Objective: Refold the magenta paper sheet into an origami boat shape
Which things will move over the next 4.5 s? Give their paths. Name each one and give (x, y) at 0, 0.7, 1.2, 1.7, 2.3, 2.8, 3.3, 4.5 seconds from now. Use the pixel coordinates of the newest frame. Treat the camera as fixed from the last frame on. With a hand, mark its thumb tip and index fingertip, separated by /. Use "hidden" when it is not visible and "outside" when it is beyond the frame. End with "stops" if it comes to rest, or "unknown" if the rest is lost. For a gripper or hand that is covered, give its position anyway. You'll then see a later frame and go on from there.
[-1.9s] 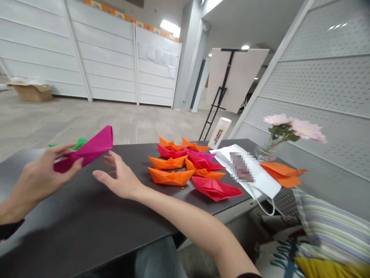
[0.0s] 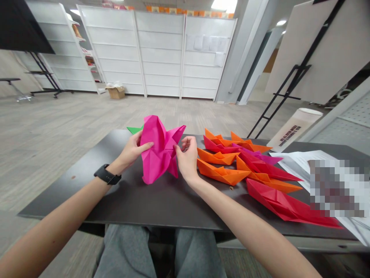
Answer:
magenta origami paper: (158, 149) (154, 152) (155, 147) (151, 145) (158, 136) (156, 136) (150, 193) (145, 213)
left hand: (156, 143)/(155, 134) (146, 146)/(149, 136) (146, 142)/(151, 133) (139, 138)/(142, 129) (129, 132)/(131, 122) (118, 124)/(119, 118) (105, 248)/(131, 240) (109, 221)/(125, 214)
right hand: (178, 145)/(179, 142) (184, 138)/(182, 136) (165, 146)/(167, 135) (169, 151)/(169, 135) (181, 138)/(182, 134) (184, 145)/(188, 135) (178, 142)/(177, 143) (193, 251)/(171, 212)

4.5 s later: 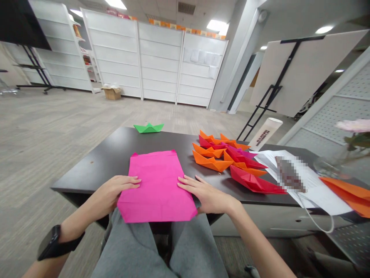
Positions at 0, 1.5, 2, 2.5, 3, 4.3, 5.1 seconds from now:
magenta origami paper: (157, 186) (160, 185) (156, 187) (156, 193) (158, 173) (167, 185) (170, 192)
left hand: (129, 191)/(141, 188) (143, 206)/(153, 185) (142, 191)/(142, 187) (136, 203)/(144, 197) (145, 190)/(152, 179) (153, 172)/(150, 160) (162, 193)/(165, 175)
right hand: (192, 211)/(177, 185) (168, 209)/(168, 178) (177, 187)/(170, 186) (176, 197)/(164, 190) (171, 179)/(166, 166) (176, 165)/(184, 160) (179, 179)/(180, 165)

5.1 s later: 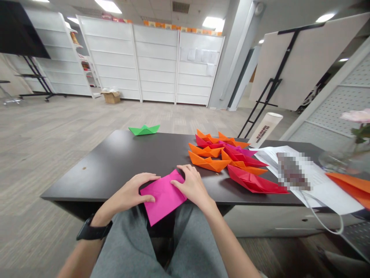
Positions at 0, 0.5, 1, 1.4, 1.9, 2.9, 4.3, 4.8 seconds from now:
magenta origami paper: (164, 196) (154, 191) (155, 183) (157, 182) (159, 182) (164, 179) (156, 175) (152, 178)
left hand: (156, 198)/(160, 178) (144, 187)/(144, 171) (145, 176)/(141, 168) (147, 175)/(141, 167) (145, 173)/(141, 171) (146, 179)/(141, 178) unknown
right hand: (174, 182)/(175, 167) (163, 188)/(169, 168) (171, 168)/(168, 165) (175, 170)/(175, 167) (175, 168)/(174, 167) (180, 167)/(178, 166) (176, 185)/(172, 180) (166, 201)/(167, 192)

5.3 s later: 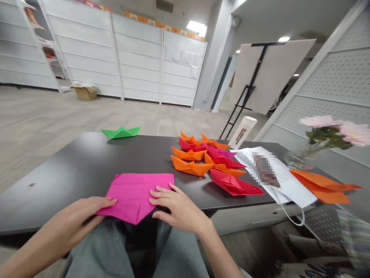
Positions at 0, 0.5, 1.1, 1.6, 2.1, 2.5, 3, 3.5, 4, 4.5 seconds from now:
magenta origami paper: (136, 194) (137, 196) (139, 194) (137, 193) (139, 191) (136, 194) (139, 193) (137, 217) (126, 198) (124, 201)
left hand: (98, 217)/(108, 206) (125, 195)/(128, 185) (132, 210)/(142, 200) (133, 209)/(141, 199) (134, 210)/(133, 191) (117, 217)/(124, 197) (104, 218)/(110, 199) (100, 223)/(102, 225) (91, 200)/(90, 195) (86, 228)/(97, 213)
right hand: (146, 218)/(143, 203) (149, 218)/(145, 207) (150, 201)/(143, 199) (149, 187)/(142, 181) (147, 201)/(143, 197) (147, 203)/(142, 196) (150, 204)/(147, 191) (164, 213)/(156, 210) (151, 185)/(150, 175) (154, 216)/(148, 205)

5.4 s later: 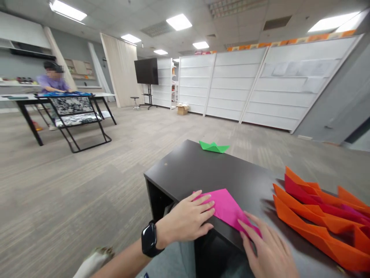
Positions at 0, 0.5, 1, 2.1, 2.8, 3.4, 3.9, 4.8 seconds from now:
magenta origami paper: (226, 207) (222, 207) (224, 208) (219, 205) (220, 212) (225, 213) (225, 210) (214, 211)
left hand: (214, 228)/(218, 212) (203, 217)/(209, 205) (203, 203)/(204, 192) (198, 201)/(200, 200) (199, 201)/(201, 202) (200, 200)/(203, 202) (204, 204)/(205, 197) (207, 201)/(209, 199)

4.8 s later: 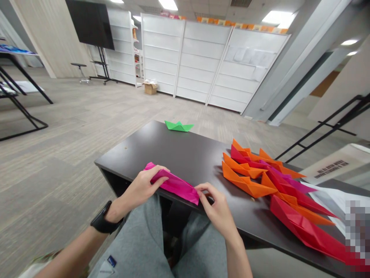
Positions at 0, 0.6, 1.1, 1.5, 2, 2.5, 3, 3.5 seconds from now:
magenta origami paper: (174, 184) (173, 176) (176, 176) (177, 177) (180, 176) (183, 174) stops
left hand: (167, 176)/(170, 174) (158, 189)/(162, 166) (158, 180)/(156, 179) (160, 180)/(157, 181) (154, 171)/(155, 172) (153, 172)/(157, 175) (156, 168)/(153, 165) (158, 171)/(158, 172)
right hand: (200, 191)/(195, 191) (203, 202)/(191, 193) (203, 185)/(204, 186) (200, 185)/(198, 186) (204, 188)/(199, 182) (206, 187)/(202, 182) stops

